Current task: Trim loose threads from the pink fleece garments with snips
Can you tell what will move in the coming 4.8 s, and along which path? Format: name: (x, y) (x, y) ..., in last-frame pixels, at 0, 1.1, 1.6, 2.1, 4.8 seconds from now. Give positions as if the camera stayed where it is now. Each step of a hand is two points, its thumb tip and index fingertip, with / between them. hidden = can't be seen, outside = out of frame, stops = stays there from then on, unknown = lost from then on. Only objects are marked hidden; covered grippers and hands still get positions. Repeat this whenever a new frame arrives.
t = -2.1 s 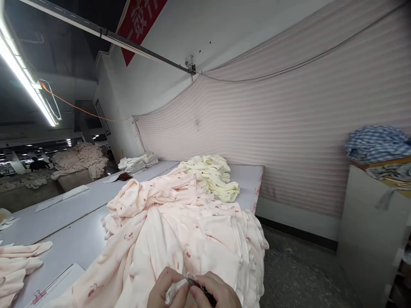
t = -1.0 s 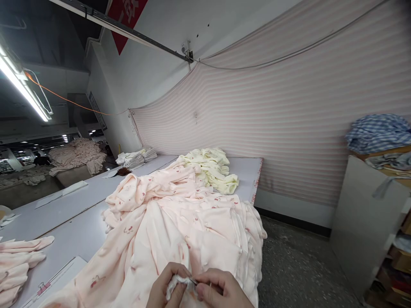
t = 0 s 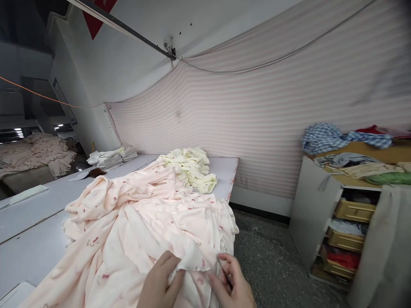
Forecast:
black thread snips: (226, 278) (199, 276) (203, 294) (195, 290) (219, 259)
pink fleece garment: (157, 252) (145, 258) (139, 263) (139, 263) hidden
left hand: (183, 267)/(188, 272) (166, 278)/(167, 276) unknown
right hand: (210, 272)/(215, 259) (185, 271)/(185, 274) (187, 296)/(185, 295) (187, 287)/(185, 284) (212, 256)/(214, 254)

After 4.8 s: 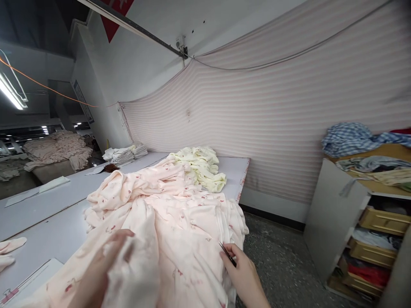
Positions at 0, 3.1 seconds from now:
black thread snips: (229, 255) outside
right hand: (222, 251)/(223, 250) outside

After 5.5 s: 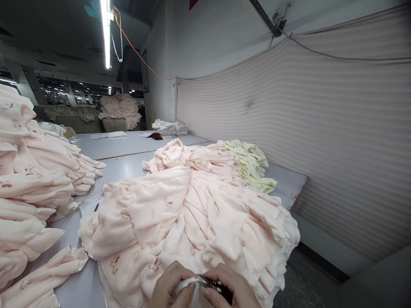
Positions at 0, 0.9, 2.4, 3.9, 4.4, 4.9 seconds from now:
black thread snips: (217, 288) (219, 284) (223, 289) (260, 264) (325, 267) (304, 230)
pink fleece garment: (193, 265) (191, 265) (193, 258) (174, 257) (185, 216) (195, 181)
pink fleece garment: hidden hidden hidden (233, 245) (242, 227) (248, 210)
left hand: (194, 284)/(198, 285) (196, 285)/(200, 285) (209, 274)/(205, 284) (193, 255)/(193, 255) unknown
right hand: (205, 291)/(200, 285) (203, 288)/(204, 288) (210, 286)/(203, 283) (252, 264)/(244, 263) (304, 260)/(292, 252) (296, 222)/(291, 226)

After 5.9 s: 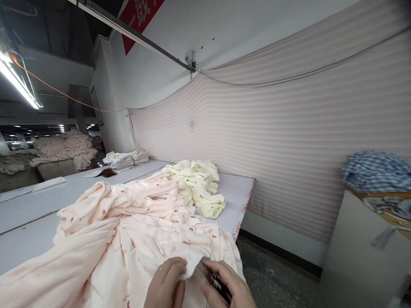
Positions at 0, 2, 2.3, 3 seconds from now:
black thread snips: (218, 284) hidden hidden (215, 257)
pink fleece garment: (148, 265) (140, 260) (140, 259) (141, 254)
left hand: (178, 277)/(186, 276) (175, 267)/(179, 273) unknown

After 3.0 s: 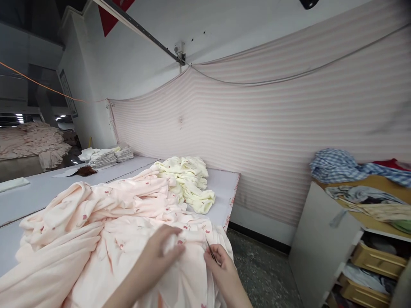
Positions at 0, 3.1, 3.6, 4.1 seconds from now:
black thread snips: (213, 253) (209, 258) outside (228, 266)
pink fleece garment: (135, 261) (139, 276) hidden hidden
pink fleece garment: hidden (185, 276) (165, 303) outside
right hand: (206, 250)/(208, 254) (202, 254)/(200, 255) outside/(199, 303) (220, 265)/(220, 252)

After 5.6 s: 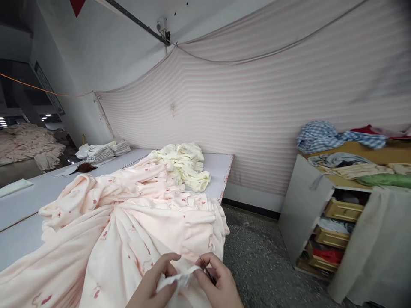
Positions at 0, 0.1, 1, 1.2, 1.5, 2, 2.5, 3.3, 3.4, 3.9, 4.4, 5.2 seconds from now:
black thread snips: (209, 275) (202, 263) (196, 275) (194, 271) (191, 263) (219, 223) (218, 252) (211, 253) (212, 258) (206, 263) (202, 253) (193, 242)
pink fleece garment: (183, 227) (183, 227) (183, 227) (183, 227) (183, 227) (192, 240) (168, 233) (158, 238) (156, 239) (152, 241) (153, 241) (151, 237)
left hand: (172, 281)/(177, 277) (172, 271)/(177, 271) (175, 264)/(175, 268) (178, 267)/(179, 271) (175, 257)/(175, 265) (124, 190)/(130, 194) (195, 241)/(197, 243) (179, 251)/(185, 251) (177, 254)/(184, 253) (174, 261)/(184, 259) (181, 253)/(183, 255) (178, 243)/(178, 248)
right hand: (197, 266)/(197, 270) (194, 261)/(196, 266) (184, 268)/(182, 271) unknown

